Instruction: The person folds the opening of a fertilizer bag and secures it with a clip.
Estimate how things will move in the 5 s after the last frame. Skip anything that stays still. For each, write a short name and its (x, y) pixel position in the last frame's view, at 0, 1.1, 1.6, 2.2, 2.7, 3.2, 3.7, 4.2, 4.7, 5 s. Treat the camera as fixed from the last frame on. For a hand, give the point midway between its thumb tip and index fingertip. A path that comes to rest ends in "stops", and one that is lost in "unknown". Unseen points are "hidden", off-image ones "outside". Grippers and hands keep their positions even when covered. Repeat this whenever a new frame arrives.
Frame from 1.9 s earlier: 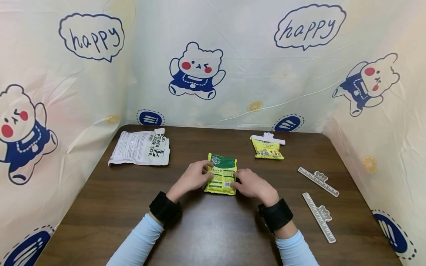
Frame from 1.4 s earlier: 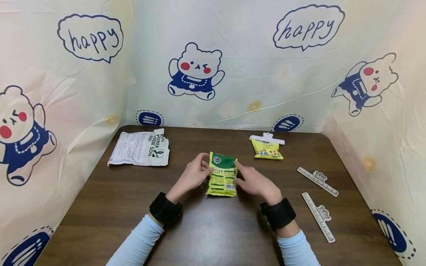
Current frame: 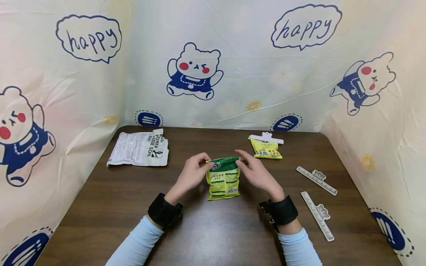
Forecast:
left hand: (206, 165) (210, 165) (208, 163) (208, 163) (205, 161) (204, 159) (213, 173) stops
right hand: (229, 157) (227, 162) (227, 169) (228, 169) (228, 172) (228, 173) (227, 171) (228, 174) stops

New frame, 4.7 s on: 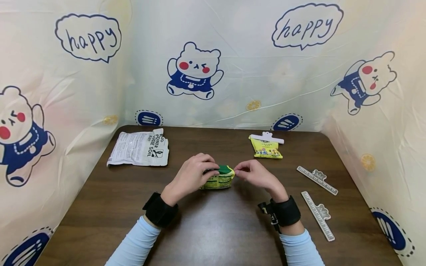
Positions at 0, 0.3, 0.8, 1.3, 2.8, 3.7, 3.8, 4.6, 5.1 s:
left hand: (213, 173) (213, 173) (212, 174) (209, 172) (202, 172) (201, 170) (202, 170) (201, 173) (207, 172)

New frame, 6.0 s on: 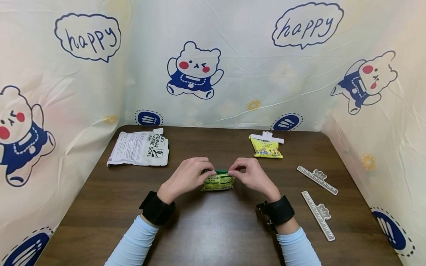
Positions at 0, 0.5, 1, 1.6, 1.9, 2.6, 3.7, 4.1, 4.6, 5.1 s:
left hand: (209, 174) (209, 175) (210, 175) (210, 175) (208, 176) (203, 177) (211, 176) (210, 176) (201, 176) (199, 174)
right hand: (222, 173) (218, 174) (218, 174) (213, 175) (213, 175) (213, 176) (221, 175) stops

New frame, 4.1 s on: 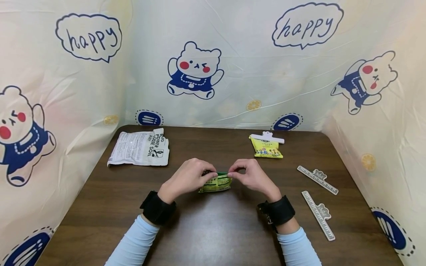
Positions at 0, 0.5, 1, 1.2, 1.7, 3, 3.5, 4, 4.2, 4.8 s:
clear plastic bag clip: (318, 178) (318, 178) (318, 178) (318, 178) (318, 178) (314, 178) (305, 176) (297, 176) (293, 174) (273, 163)
left hand: (210, 176) (201, 176) (199, 174) (200, 174) (210, 175) stops
right hand: (222, 176) (222, 176) (222, 175) (222, 175) (222, 176) (308, 169) (301, 170) (295, 176) (289, 172) (268, 163)

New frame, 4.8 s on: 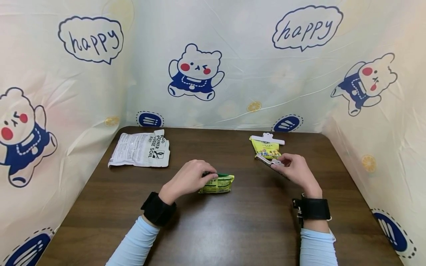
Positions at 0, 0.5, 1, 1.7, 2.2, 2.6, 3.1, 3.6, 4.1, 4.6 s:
clear plastic bag clip: (273, 164) (257, 169) (248, 174) (242, 176) (242, 176) (242, 175) (240, 176) (240, 175) (237, 174) (235, 174)
right hand: (268, 164) (254, 169) (244, 174) (238, 177) (237, 178) (236, 177) (234, 176) (234, 176) (232, 174) (230, 175)

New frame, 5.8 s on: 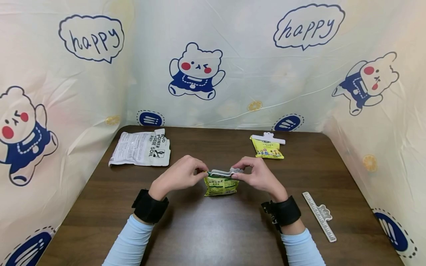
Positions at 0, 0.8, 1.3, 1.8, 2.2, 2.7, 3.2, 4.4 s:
left hand: (202, 176) (197, 179) (198, 179) (199, 177) (199, 174) (204, 193) (207, 205) (216, 204)
right hand: (226, 174) (224, 175) (220, 175) (220, 176) (224, 173) (228, 171) (229, 170) (221, 190)

